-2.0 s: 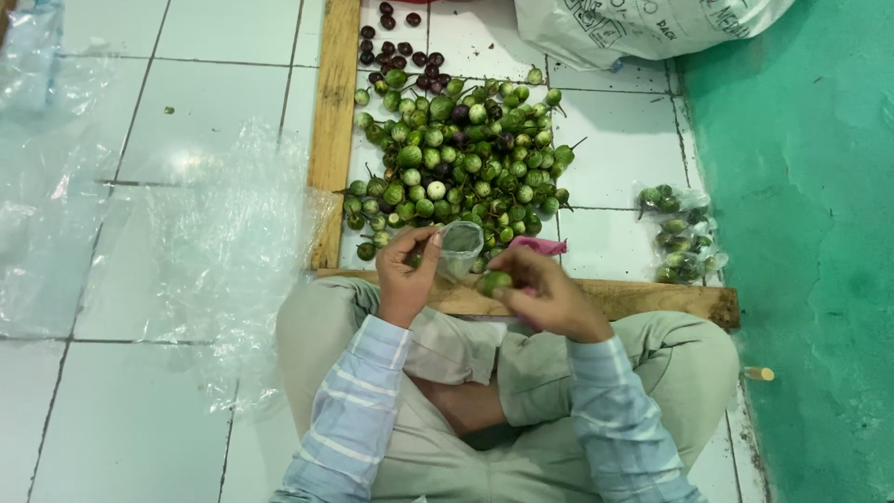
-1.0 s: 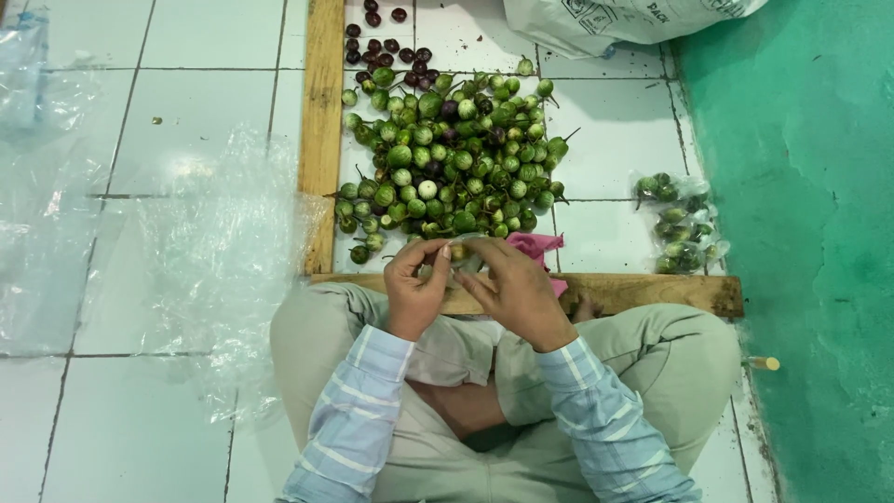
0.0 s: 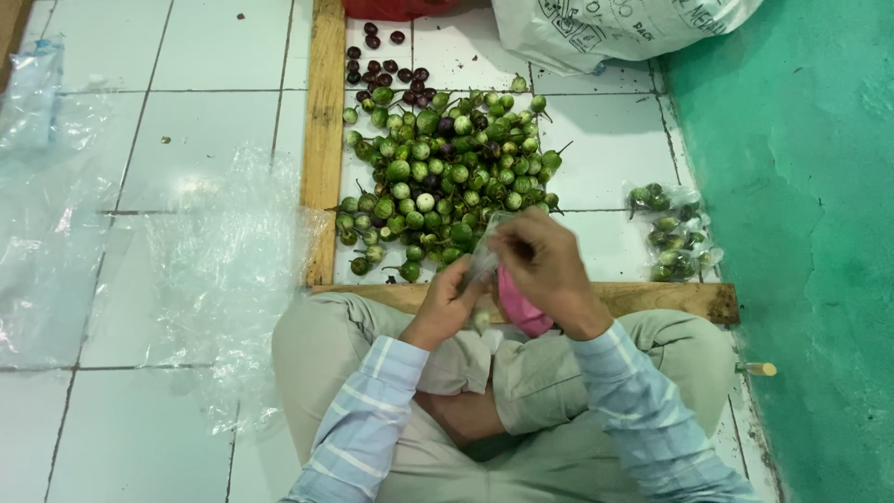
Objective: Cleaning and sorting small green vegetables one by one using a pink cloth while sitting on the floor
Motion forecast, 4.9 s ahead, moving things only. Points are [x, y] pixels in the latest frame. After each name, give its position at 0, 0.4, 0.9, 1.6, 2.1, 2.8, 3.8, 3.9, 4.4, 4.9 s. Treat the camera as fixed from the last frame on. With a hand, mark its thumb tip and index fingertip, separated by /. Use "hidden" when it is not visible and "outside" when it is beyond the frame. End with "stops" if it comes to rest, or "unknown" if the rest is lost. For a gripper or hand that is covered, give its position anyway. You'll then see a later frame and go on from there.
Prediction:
small clear plastic bag: [481, 272] [456, 314] [479, 295] [481, 303] [474, 290] [480, 285] [468, 295] [481, 287] [507, 315] [658, 222]
left hand: [484, 274]/[496, 269] [473, 274]/[468, 298] [468, 292]/[470, 283] [479, 287]/[480, 279] [473, 280]/[475, 269] [479, 276]/[480, 270] [469, 276]/[472, 271] [485, 299]/[483, 266] [497, 310]/[491, 283] [607, 280]/[606, 256]
right hand: [493, 243]/[493, 242] [497, 270]/[465, 252] [499, 277]/[498, 294] [477, 286]/[474, 288] [477, 291]/[474, 263] [489, 284]/[491, 251] [480, 283]/[473, 263] [492, 271]/[486, 258] [515, 290]/[524, 308] [669, 201]/[665, 204]

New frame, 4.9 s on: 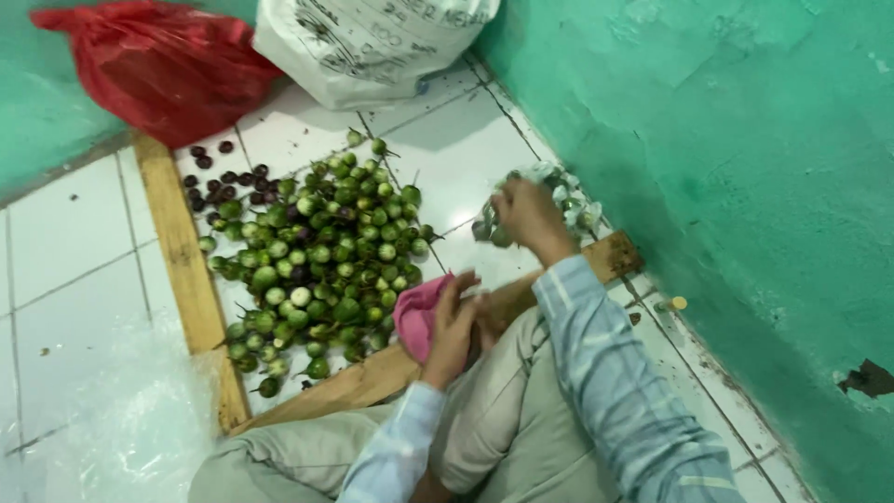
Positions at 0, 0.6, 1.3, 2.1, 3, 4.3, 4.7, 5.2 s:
small clear plastic bag: [494, 224] [563, 186] stops
pink cloth: [423, 314] [423, 314] [425, 328] [395, 347] [363, 332] [385, 322] [384, 328] [413, 301]
left hand: [477, 298]/[471, 273] [551, 238]/[544, 217] [412, 326]/[395, 325] [380, 333]/[366, 337] [342, 358]/[334, 381] [393, 346]/[370, 319] [388, 365]/[360, 323] [349, 342]/[337, 352]
right hand: [496, 198]/[500, 199] [549, 181]/[585, 174] [442, 286]/[454, 270] [364, 336]/[384, 337] [384, 306]/[385, 261] [391, 285]/[401, 294] [462, 331]/[454, 338] [407, 289]/[394, 300]

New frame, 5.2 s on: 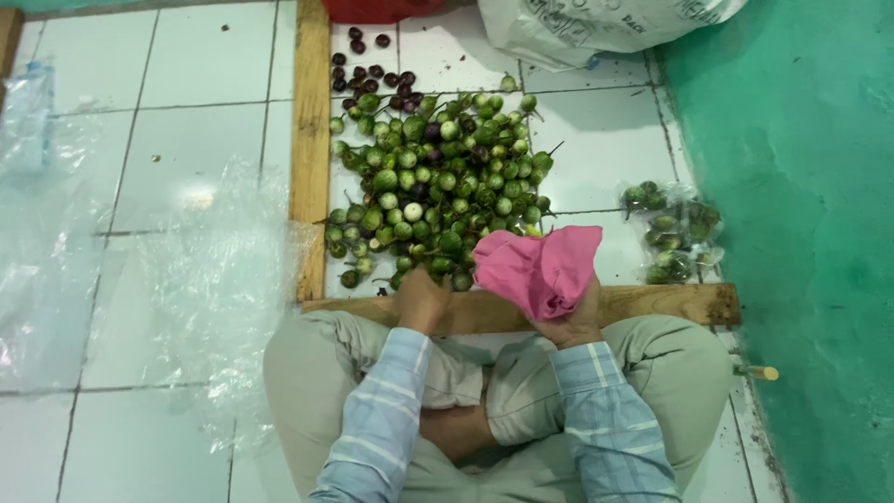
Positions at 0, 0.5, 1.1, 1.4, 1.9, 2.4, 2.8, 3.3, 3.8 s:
pink cloth: [539, 270] [536, 267] [474, 289] [501, 281] [495, 284] [490, 281] [520, 266] [498, 276] [492, 286]
small green eggplant: hidden [439, 273] [461, 280] [474, 284] [473, 287] [470, 280] [468, 274] hidden hidden
left hand: [447, 279]/[428, 283] [442, 282]/[430, 261] [483, 293]/[476, 294] [477, 294]/[481, 264] [490, 299]/[484, 264] [488, 296]/[483, 264] [465, 275]/[464, 260] [476, 296]/[470, 275] [481, 294]/[479, 266]
right hand: [545, 257]/[518, 261] [546, 248]/[520, 247] [474, 282]/[480, 308] [509, 266]/[493, 293] [501, 270]/[496, 303] [488, 276]/[480, 299] [532, 252]/[507, 269] [480, 256]/[477, 295] [480, 274]/[487, 302]

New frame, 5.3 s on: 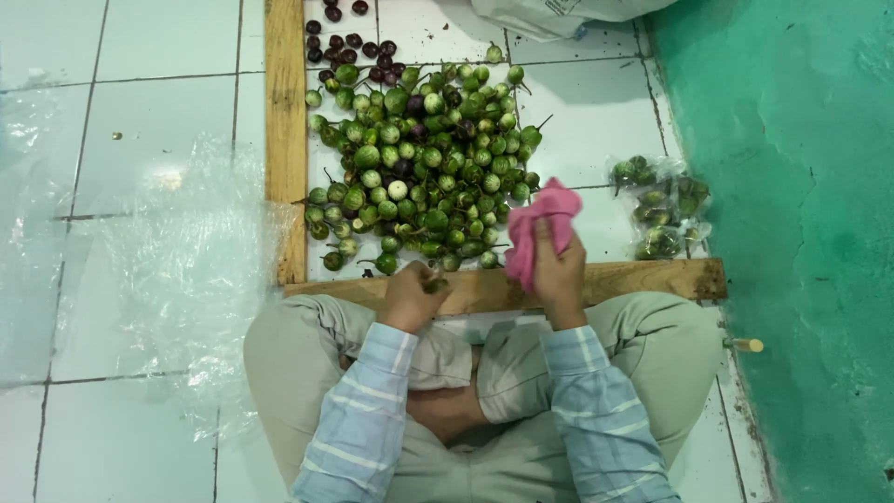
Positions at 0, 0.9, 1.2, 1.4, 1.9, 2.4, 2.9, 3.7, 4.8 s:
pink cloth: [541, 228] [544, 233] [543, 234] [540, 235] [523, 242] [515, 247] [477, 255] [507, 245] [484, 261]
small green eggplant: hidden hidden hidden hidden hidden [401, 235] [423, 239] [464, 247] hidden
left hand: [447, 286]/[431, 276] [447, 287]/[417, 284] [450, 290]/[419, 285] [443, 268]/[414, 277] [407, 242]/[404, 220] [399, 234]/[390, 216] [465, 259]/[470, 252] [450, 243]/[454, 245] [461, 251]/[464, 246]
right hand: [533, 214]/[527, 246] [547, 222]/[550, 229] [545, 221]/[548, 228] [546, 222]/[545, 232] [519, 226]/[520, 236] [524, 227]/[514, 241] [467, 254]/[473, 251] [515, 242]/[494, 231] [483, 250]/[484, 277]

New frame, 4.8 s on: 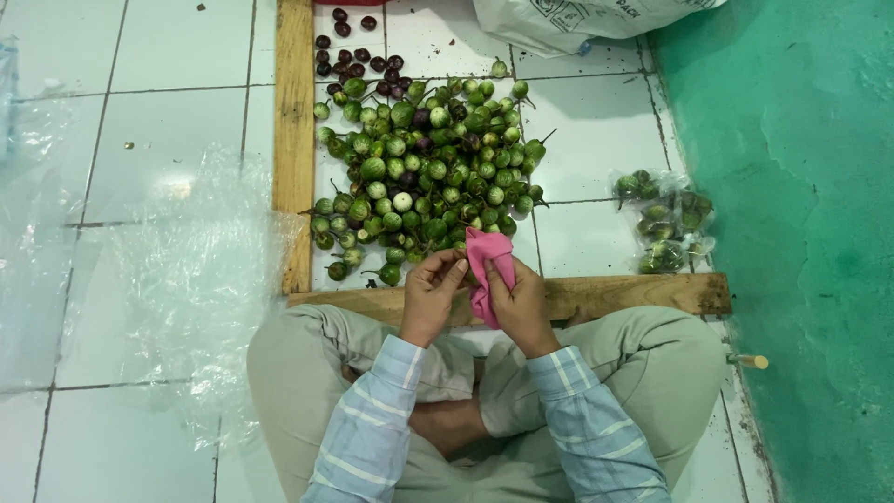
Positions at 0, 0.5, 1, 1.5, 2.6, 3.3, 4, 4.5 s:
pink cloth: [489, 272] [483, 278] [499, 264] [492, 278] [517, 261] [537, 232] [554, 191] [559, 196]
left hand: [466, 262]/[469, 257] [462, 263]/[465, 269] [478, 282]/[472, 273] [490, 283]/[484, 262] [418, 305]/[409, 300] [400, 254]/[386, 252] [462, 274]/[461, 270] [452, 256]/[446, 253]
right hand: [487, 261]/[488, 288] [469, 270]/[480, 291] [490, 242]/[485, 280] [498, 256]/[496, 287] [521, 245]/[520, 274] [566, 202]/[545, 198] [587, 168]/[567, 170] [591, 170]/[570, 176]

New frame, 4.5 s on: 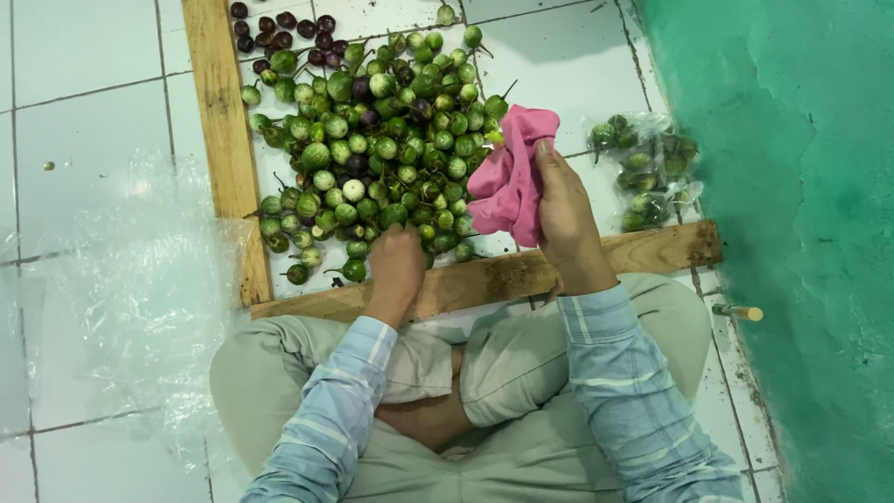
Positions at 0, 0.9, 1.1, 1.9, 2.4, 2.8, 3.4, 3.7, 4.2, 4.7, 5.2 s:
pink cloth: [511, 175] [493, 197] [475, 209] [415, 217] [426, 235] [430, 235] [422, 249] [428, 223] [402, 256] [399, 249] [426, 242]
small green eggplant: [395, 217] [409, 238] [420, 228] hidden hidden [415, 242] [412, 250] [410, 254] [401, 261] [392, 267] [383, 274]
left hand: [416, 244]/[410, 241] [387, 232]/[393, 235] [394, 226]/[400, 225] [402, 229]/[407, 232] [427, 251]/[426, 227] [419, 257]/[403, 225] [424, 264]/[400, 240] [406, 255]/[397, 242] [404, 252]/[405, 255] [394, 245]/[395, 234] [391, 277]/[376, 263]
right hand: [543, 140]/[522, 150] [513, 164]/[498, 178] [470, 174]/[449, 194] [404, 236]/[395, 205] [436, 212]/[441, 243] [433, 210]/[443, 247] [405, 251]/[416, 250] [425, 212]/[422, 215] [404, 266]/[393, 250] [389, 267]/[380, 228] [419, 228]/[420, 224]

